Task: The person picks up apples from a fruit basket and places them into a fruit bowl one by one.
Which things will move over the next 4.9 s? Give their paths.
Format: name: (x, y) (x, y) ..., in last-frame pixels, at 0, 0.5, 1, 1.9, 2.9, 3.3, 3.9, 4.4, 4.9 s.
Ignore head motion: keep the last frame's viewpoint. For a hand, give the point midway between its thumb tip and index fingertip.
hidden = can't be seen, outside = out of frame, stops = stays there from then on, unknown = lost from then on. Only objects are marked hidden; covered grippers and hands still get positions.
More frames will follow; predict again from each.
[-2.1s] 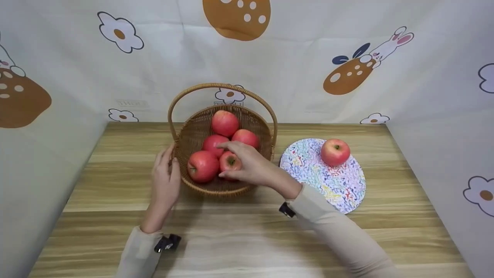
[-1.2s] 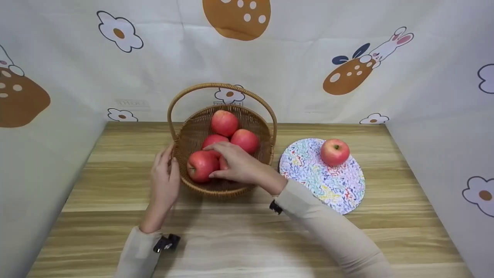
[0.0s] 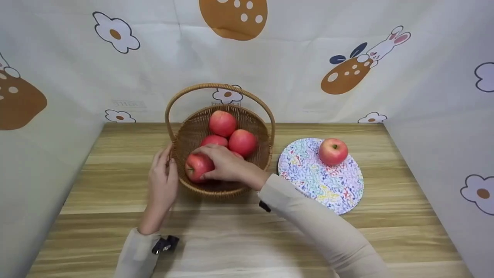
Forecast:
red apple: (200, 167) (199, 168) (198, 168) (199, 166) (202, 165) (203, 165) (206, 164) (210, 164) (215, 164)
right hand: (193, 168) (189, 171) (189, 174) (190, 169) (195, 165) (196, 164) (199, 164) (203, 165) (208, 165)

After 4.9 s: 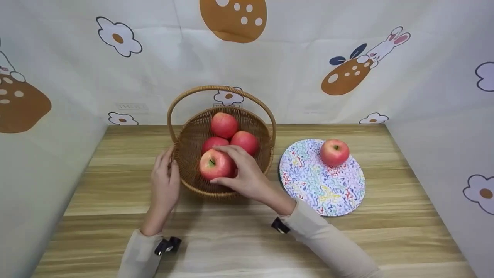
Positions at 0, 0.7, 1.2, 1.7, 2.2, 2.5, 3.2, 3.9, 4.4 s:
red apple: (216, 165) (224, 166) (228, 168) (232, 168) (236, 169) (241, 170) (251, 169) (264, 166) (271, 164)
right hand: (209, 166) (218, 169) (222, 170) (226, 170) (232, 172) (236, 172) (247, 171) (260, 168) (269, 166)

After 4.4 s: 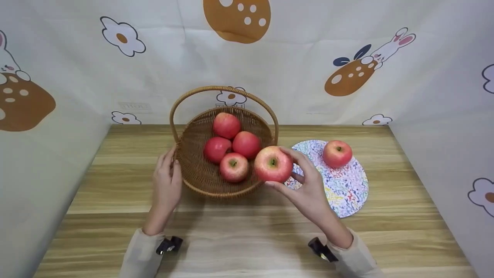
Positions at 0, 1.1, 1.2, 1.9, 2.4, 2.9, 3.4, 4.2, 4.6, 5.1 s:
red apple: (273, 165) (285, 158) (286, 157) (293, 153) (299, 149) (305, 146) (308, 147) (312, 149) (310, 151) (308, 153)
right hand: (271, 167) (283, 159) (284, 159) (291, 155) (296, 151) (303, 149) (306, 148) (309, 150) (308, 151) (306, 154)

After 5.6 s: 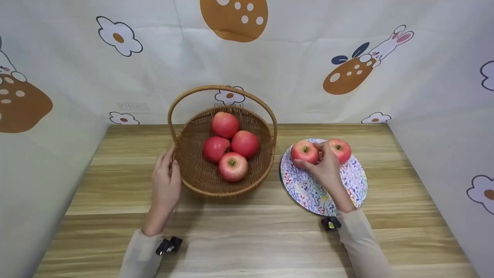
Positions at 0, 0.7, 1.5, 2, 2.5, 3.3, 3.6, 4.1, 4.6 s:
right hand: (303, 156) (302, 156) (303, 153) (306, 152) (306, 150) (303, 149) (300, 150) (296, 151) (291, 155)

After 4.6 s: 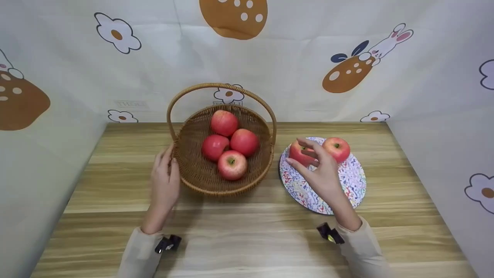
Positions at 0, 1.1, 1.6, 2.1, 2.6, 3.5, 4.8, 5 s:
right hand: (290, 153) (268, 155) (253, 151) (243, 150) (238, 151) (227, 157) (223, 169) (221, 170)

